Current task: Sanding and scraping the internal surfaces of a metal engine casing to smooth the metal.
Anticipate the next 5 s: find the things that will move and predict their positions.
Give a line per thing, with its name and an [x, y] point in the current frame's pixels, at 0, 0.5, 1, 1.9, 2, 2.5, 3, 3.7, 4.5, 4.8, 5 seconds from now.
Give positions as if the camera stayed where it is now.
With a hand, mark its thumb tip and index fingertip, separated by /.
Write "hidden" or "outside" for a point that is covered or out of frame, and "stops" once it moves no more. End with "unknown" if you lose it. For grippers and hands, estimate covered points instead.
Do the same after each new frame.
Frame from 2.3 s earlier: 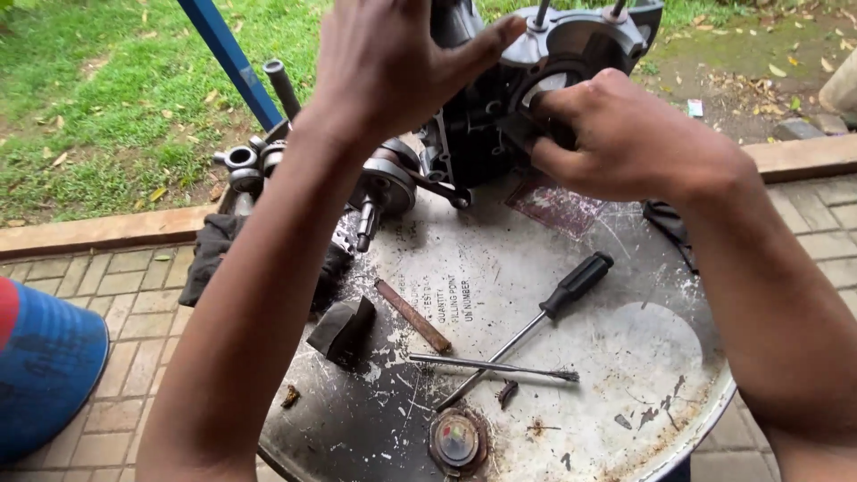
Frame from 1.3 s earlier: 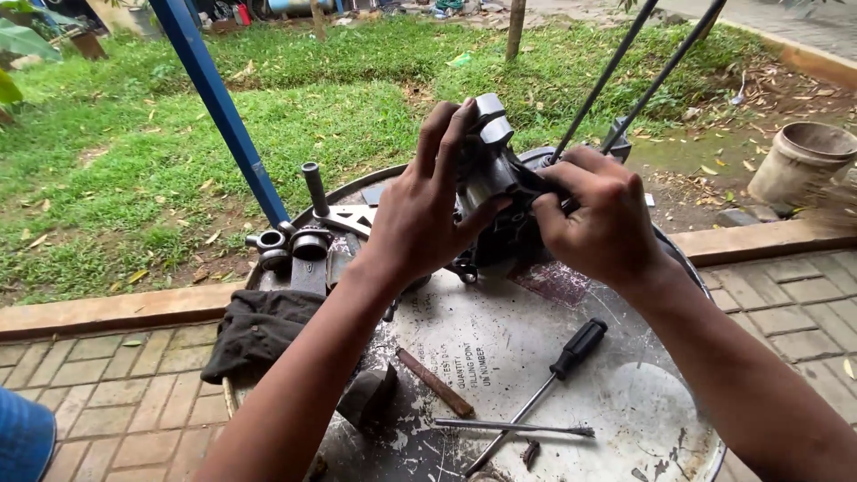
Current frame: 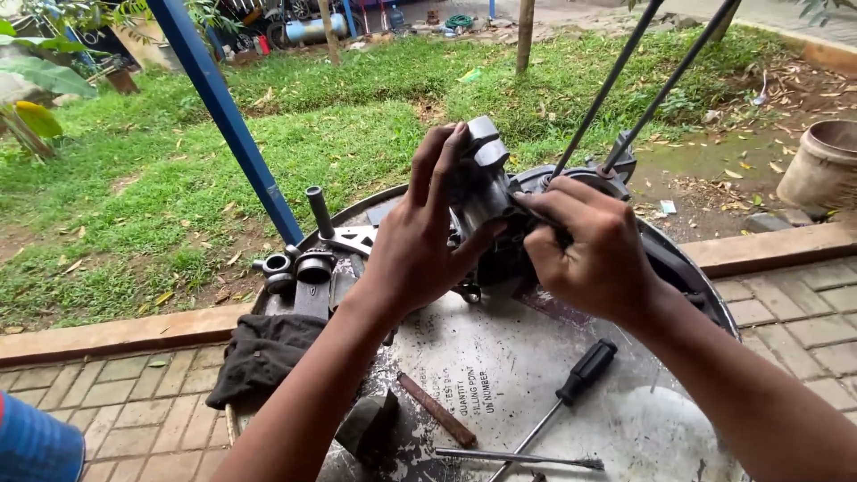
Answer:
grey metal engine casing with long studs: [512, 221] [518, 223] [520, 222] [517, 222] [515, 221] [516, 218] [531, 221] [530, 221] [531, 220] [527, 220] [524, 218]
folded piece of dark sandpaper: [542, 221] [546, 230] [544, 225] [527, 206] [531, 207] [533, 205] [586, 173] [591, 175] [568, 192] [583, 226] [566, 232]
right hand: [544, 220]/[522, 195] [545, 227]/[521, 200] [543, 223]/[523, 191] [542, 227]/[523, 190] [544, 227]/[527, 191] [544, 227]/[531, 190] [574, 186]/[587, 179] [576, 183]/[577, 178] [566, 199]/[580, 186] [558, 229]/[549, 201] [530, 232]/[527, 192]

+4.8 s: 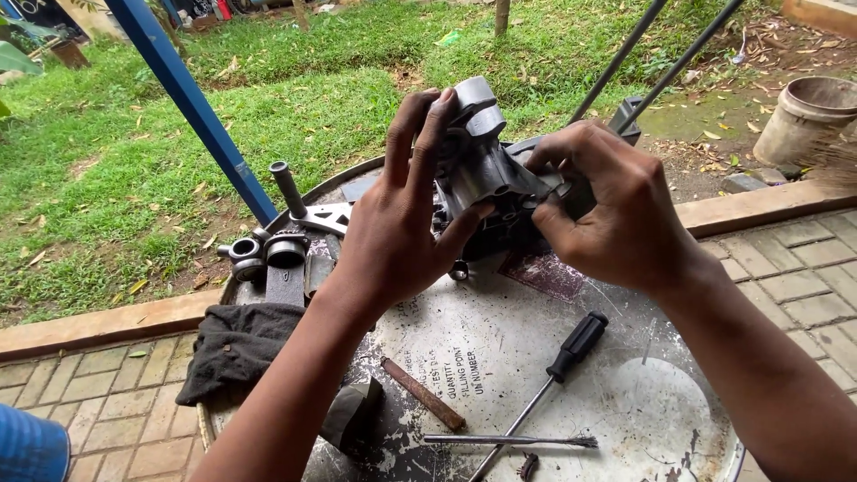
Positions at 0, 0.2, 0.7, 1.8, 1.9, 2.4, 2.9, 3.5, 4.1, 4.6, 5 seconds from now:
folded piece of dark sandpaper: [573, 195] [555, 203] [562, 184] [569, 185] [568, 187] [567, 199] [574, 192] [564, 203] [564, 204] [558, 200] [571, 214]
left hand: [492, 209]/[445, 99] [492, 206]/[444, 98] [493, 205]/[445, 98] [493, 206]/[448, 98] [493, 206]/[448, 98] [500, 212]/[457, 104] [492, 205]/[448, 103] [495, 219]/[469, 108] [495, 217]/[470, 103] [485, 209]/[446, 95] [486, 212]/[445, 96]
right hand: [545, 199]/[536, 168] [515, 204]/[511, 159] [527, 184]/[522, 145] [550, 171]/[543, 146] [546, 172]/[542, 150] [548, 188]/[540, 168] [545, 193]/[538, 171] [539, 199]/[538, 180] [535, 202]/[537, 185] [531, 204]/[530, 186] [540, 215]/[533, 191]

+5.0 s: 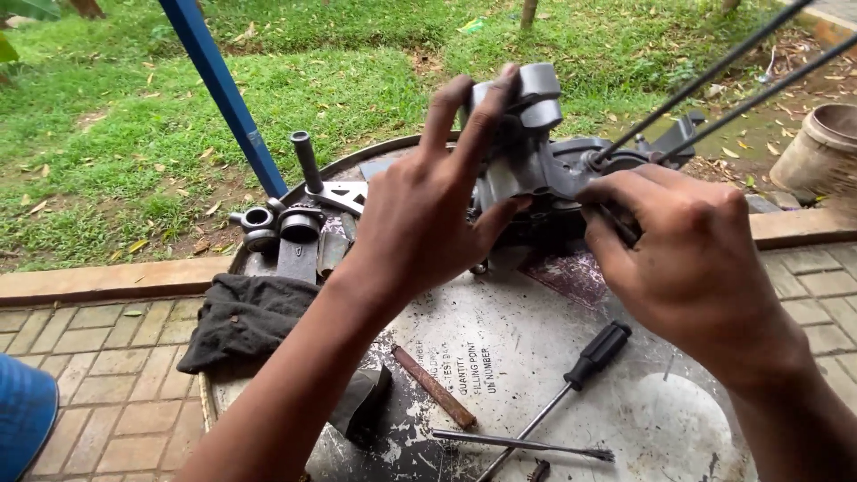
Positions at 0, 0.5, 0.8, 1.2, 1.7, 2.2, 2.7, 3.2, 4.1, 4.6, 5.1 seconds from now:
grey metal engine casing with long studs: [553, 181] [536, 166] [540, 167] [548, 174] [557, 183] [561, 183] stops
folded piece of dark sandpaper: [616, 218] [610, 200] [621, 182] [611, 201] [617, 206] [608, 204] [614, 211] [620, 212] [609, 212] [619, 206] [612, 210]
left hand: [520, 207]/[500, 76] [510, 188]/[477, 64] [511, 188]/[478, 67] [517, 199]/[495, 78] [532, 212]/[524, 86] [535, 212]/[532, 91] [534, 216]/[530, 90] [534, 220]/[534, 88] [525, 215]/[525, 79] [530, 213]/[528, 80] [533, 213]/[531, 81]
right hand: [582, 216]/[577, 190] [581, 187]/[574, 174] [592, 172]/[593, 152] [586, 191]/[573, 176] [584, 208]/[580, 186] [590, 195]/[584, 186] [587, 201]/[584, 185] [582, 213]/[585, 193] [588, 207]/[582, 191] [587, 203]/[585, 185] [594, 203]/[587, 182]

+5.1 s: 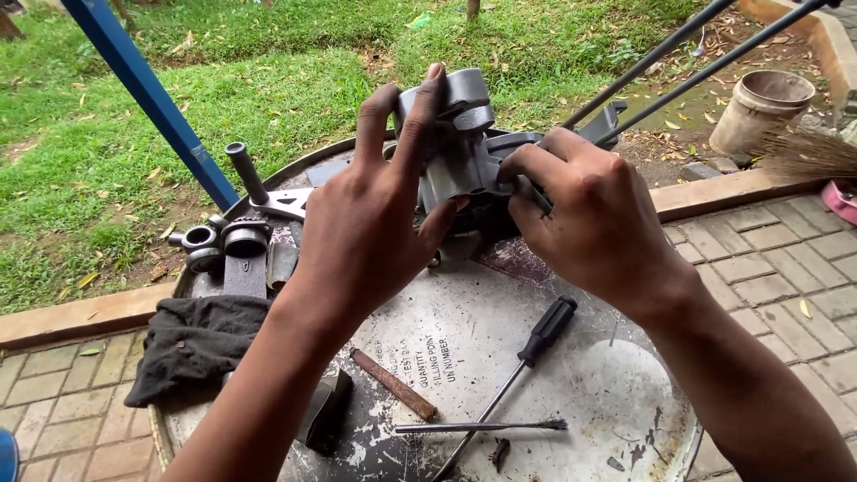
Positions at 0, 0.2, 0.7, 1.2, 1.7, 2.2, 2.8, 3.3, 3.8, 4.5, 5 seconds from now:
folded piece of dark sandpaper: [534, 194] [536, 196] [534, 195] [536, 192] [535, 200] [540, 208] [545, 190] [539, 197] [540, 200] [539, 203] [524, 212]
right hand: [518, 189]/[508, 170] [518, 190]/[509, 171] [515, 190]/[508, 173] [510, 189]/[511, 177] [510, 193]/[504, 168] [509, 203]/[504, 182] [513, 195]/[507, 180] [508, 195]/[509, 186] [517, 193]/[515, 183] [518, 196]/[522, 185] [509, 204]/[521, 198]

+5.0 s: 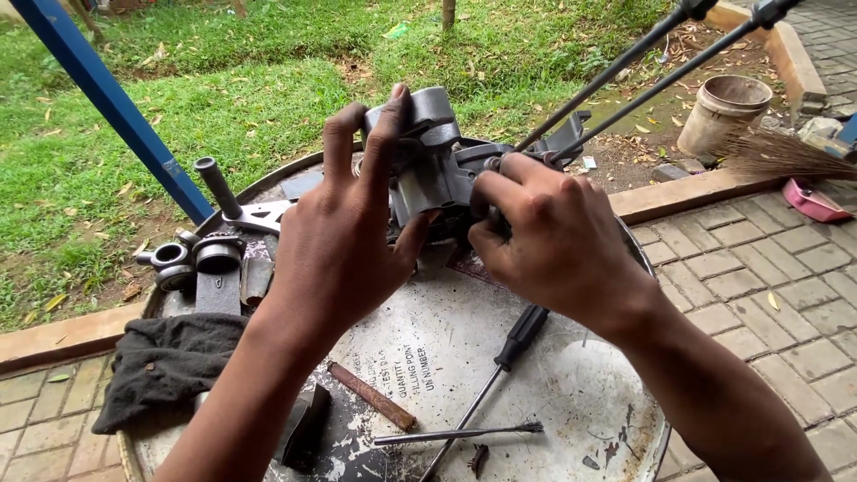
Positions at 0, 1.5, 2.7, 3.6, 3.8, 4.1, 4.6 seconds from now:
folded piece of dark sandpaper: [493, 220] [462, 261] [453, 238] [486, 160] [512, 147] [497, 183] [493, 185]
right hand: [478, 212]/[490, 206] [422, 273]/[446, 274] [457, 242]/[443, 205] [498, 167]/[485, 150] [517, 151]/[507, 135] [497, 201]/[492, 184] [486, 203]/[499, 207]

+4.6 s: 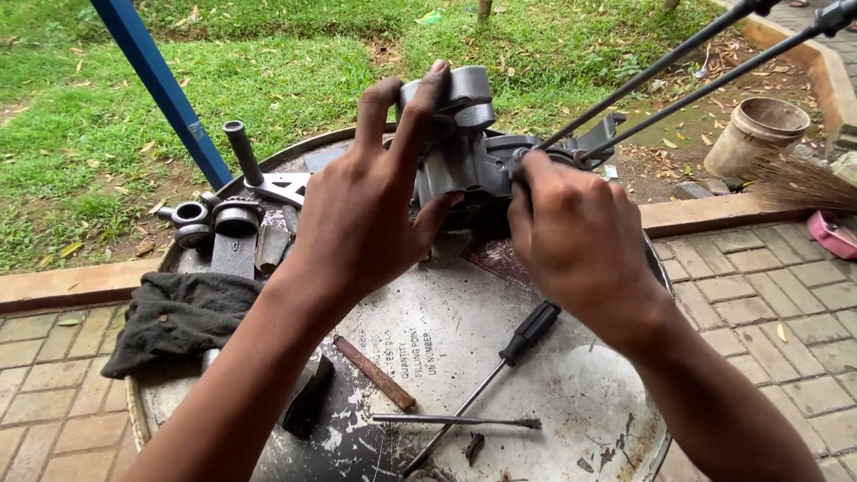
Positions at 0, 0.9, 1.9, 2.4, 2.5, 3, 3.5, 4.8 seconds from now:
folded piece of dark sandpaper: [518, 174] [514, 183] [512, 188] [514, 184] [517, 181] [523, 185] [532, 197] [524, 197]
right hand: [509, 192]/[522, 197] [500, 187]/[504, 182] [507, 198]/[511, 185] [510, 198]/[521, 200] [511, 192]/[520, 191] [509, 187]/[514, 185] [512, 190]/[512, 184] [497, 191]/[493, 179]

